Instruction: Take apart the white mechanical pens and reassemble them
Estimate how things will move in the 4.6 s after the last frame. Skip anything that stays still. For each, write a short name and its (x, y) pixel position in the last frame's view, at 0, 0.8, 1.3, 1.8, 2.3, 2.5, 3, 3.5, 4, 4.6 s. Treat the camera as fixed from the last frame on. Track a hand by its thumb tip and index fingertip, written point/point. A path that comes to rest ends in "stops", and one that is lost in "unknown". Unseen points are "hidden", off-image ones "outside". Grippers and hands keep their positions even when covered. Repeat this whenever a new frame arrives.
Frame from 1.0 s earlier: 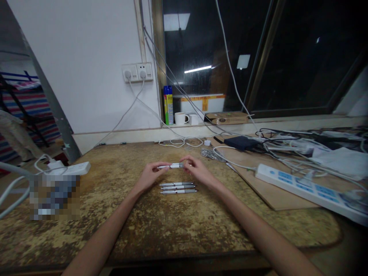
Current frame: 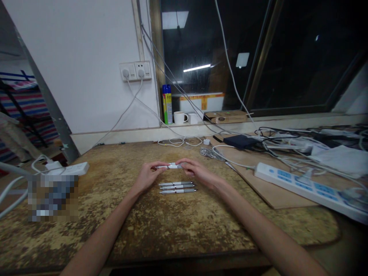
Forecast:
white mechanical pen with gray grip: (174, 166) (170, 176) (193, 163) (195, 164) stops
left hand: (168, 168)/(170, 166) (175, 169)/(177, 168) (162, 159)/(165, 160) (162, 161)/(165, 162) (163, 162)/(165, 163) (163, 163)/(165, 163) (164, 164)/(166, 163) stops
right hand: (182, 165)/(177, 165) (176, 162)/(172, 162) (198, 146)/(195, 149) (202, 145)/(200, 150) (205, 145)/(201, 148) (205, 145)/(202, 147) stops

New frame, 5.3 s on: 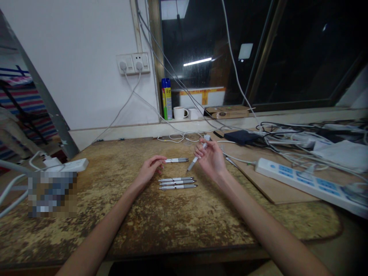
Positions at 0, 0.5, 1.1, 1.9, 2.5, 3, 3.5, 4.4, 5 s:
white mechanical pen with gray grip: (197, 158) (185, 155) (173, 167) (173, 178) stops
left hand: (164, 161)/(166, 160) (167, 161)/(170, 158) (164, 165)/(164, 168) (163, 179)/(164, 179) (159, 166)/(161, 166) (158, 167)/(160, 164) (159, 166)/(161, 162) (168, 166)/(170, 163) (166, 165)/(170, 165)
right hand: (206, 140)/(204, 142) (182, 155)/(181, 151) (183, 167)/(186, 171) (184, 176)/(184, 177) (191, 160)/(192, 166) (190, 162)/(188, 161) (190, 160)/(189, 158) (182, 166)/(177, 163) (179, 166)/(178, 166)

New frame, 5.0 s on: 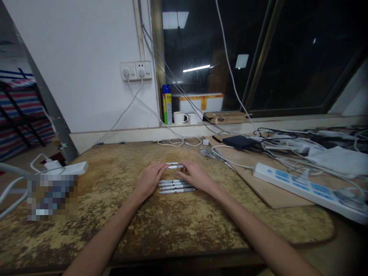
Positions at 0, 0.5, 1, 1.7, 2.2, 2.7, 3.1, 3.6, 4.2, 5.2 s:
white mechanical pen with gray grip: (174, 167) (173, 169) (173, 169) (174, 167) (172, 165) (169, 164) (165, 163) stops
thin pen refill: hidden hidden hidden hidden hidden (177, 163) (180, 158) (183, 153) (182, 155) (184, 157)
left hand: (167, 168)/(171, 169) (167, 169)/(170, 171) (168, 169)/(171, 171) (167, 166)/(165, 178) (167, 169)/(170, 166) (164, 167)/(168, 164) (163, 165)/(166, 162) stops
right hand: (179, 170)/(178, 170) (178, 170)/(177, 169) (178, 168)/(177, 171) (180, 167)/(178, 164) (183, 161)/(181, 159) (187, 158)/(186, 160) (190, 153)/(189, 161) (191, 154)/(190, 154) (190, 155)/(189, 154) (192, 151)/(192, 163)

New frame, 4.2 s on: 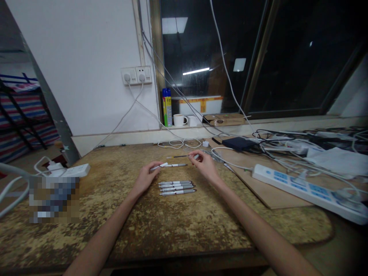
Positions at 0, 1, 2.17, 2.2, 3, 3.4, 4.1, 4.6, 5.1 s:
white mechanical pen with gray grip: (163, 165) (164, 164) (169, 167) (169, 167) (168, 165) (169, 166) (171, 167) stops
thin pen refill: (182, 156) (183, 159) (177, 166) (177, 166) (175, 163) (175, 164) hidden hidden hidden
left hand: (161, 168)/(163, 164) (161, 167)/(165, 164) (165, 170)/(170, 167) (166, 170)/(169, 167) (164, 168)/(167, 165) (164, 168)/(168, 165) (167, 170)/(171, 167) stops
right hand: (190, 157)/(189, 156) (192, 153)/(192, 165) (182, 164)/(184, 172) (182, 164)/(183, 172) (191, 156)/(188, 156) (190, 157)/(186, 157) (181, 166)/(177, 164) stops

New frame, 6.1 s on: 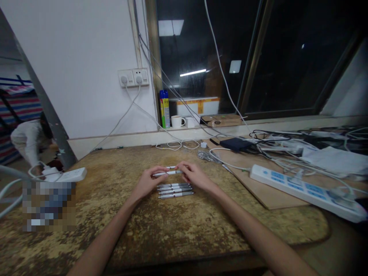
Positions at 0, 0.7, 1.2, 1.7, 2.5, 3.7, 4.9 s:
white mechanical pen with gray grip: (171, 172) (172, 173) (166, 169) (171, 172) (190, 167) (193, 165) (180, 169)
left hand: (168, 175)/(170, 171) (168, 176)/(169, 172) (165, 167)/(166, 165) (171, 172)/(174, 171) (161, 167)/(165, 170) (162, 168)/(166, 171) (167, 171)/(169, 163)
right hand: (180, 167)/(175, 170) (179, 168)/(175, 169) (173, 173)/(170, 170) (178, 162)/(174, 164) (198, 151)/(197, 155) (202, 148)/(200, 151) (177, 167)/(177, 166)

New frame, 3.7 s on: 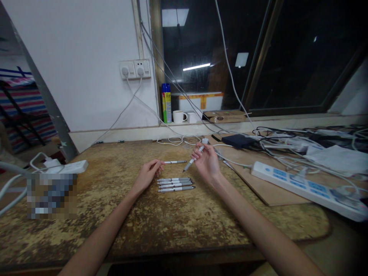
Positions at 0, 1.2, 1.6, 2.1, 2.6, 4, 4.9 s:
white mechanical pen with gray grip: (193, 159) (180, 163) (173, 168) (173, 173) (173, 177) stops
left hand: (162, 162)/(166, 165) (167, 166)/(169, 158) (166, 166)/(167, 166) (164, 174)/(165, 175) (163, 177)/(164, 177) (170, 160)/(170, 160) (166, 168)/(172, 167)
right hand: (204, 143)/(201, 146) (177, 161)/(177, 160) (178, 163)/(177, 168) (181, 172)/(180, 175) (181, 174)/(179, 176) (186, 163)/(185, 163) (187, 170)/(183, 172)

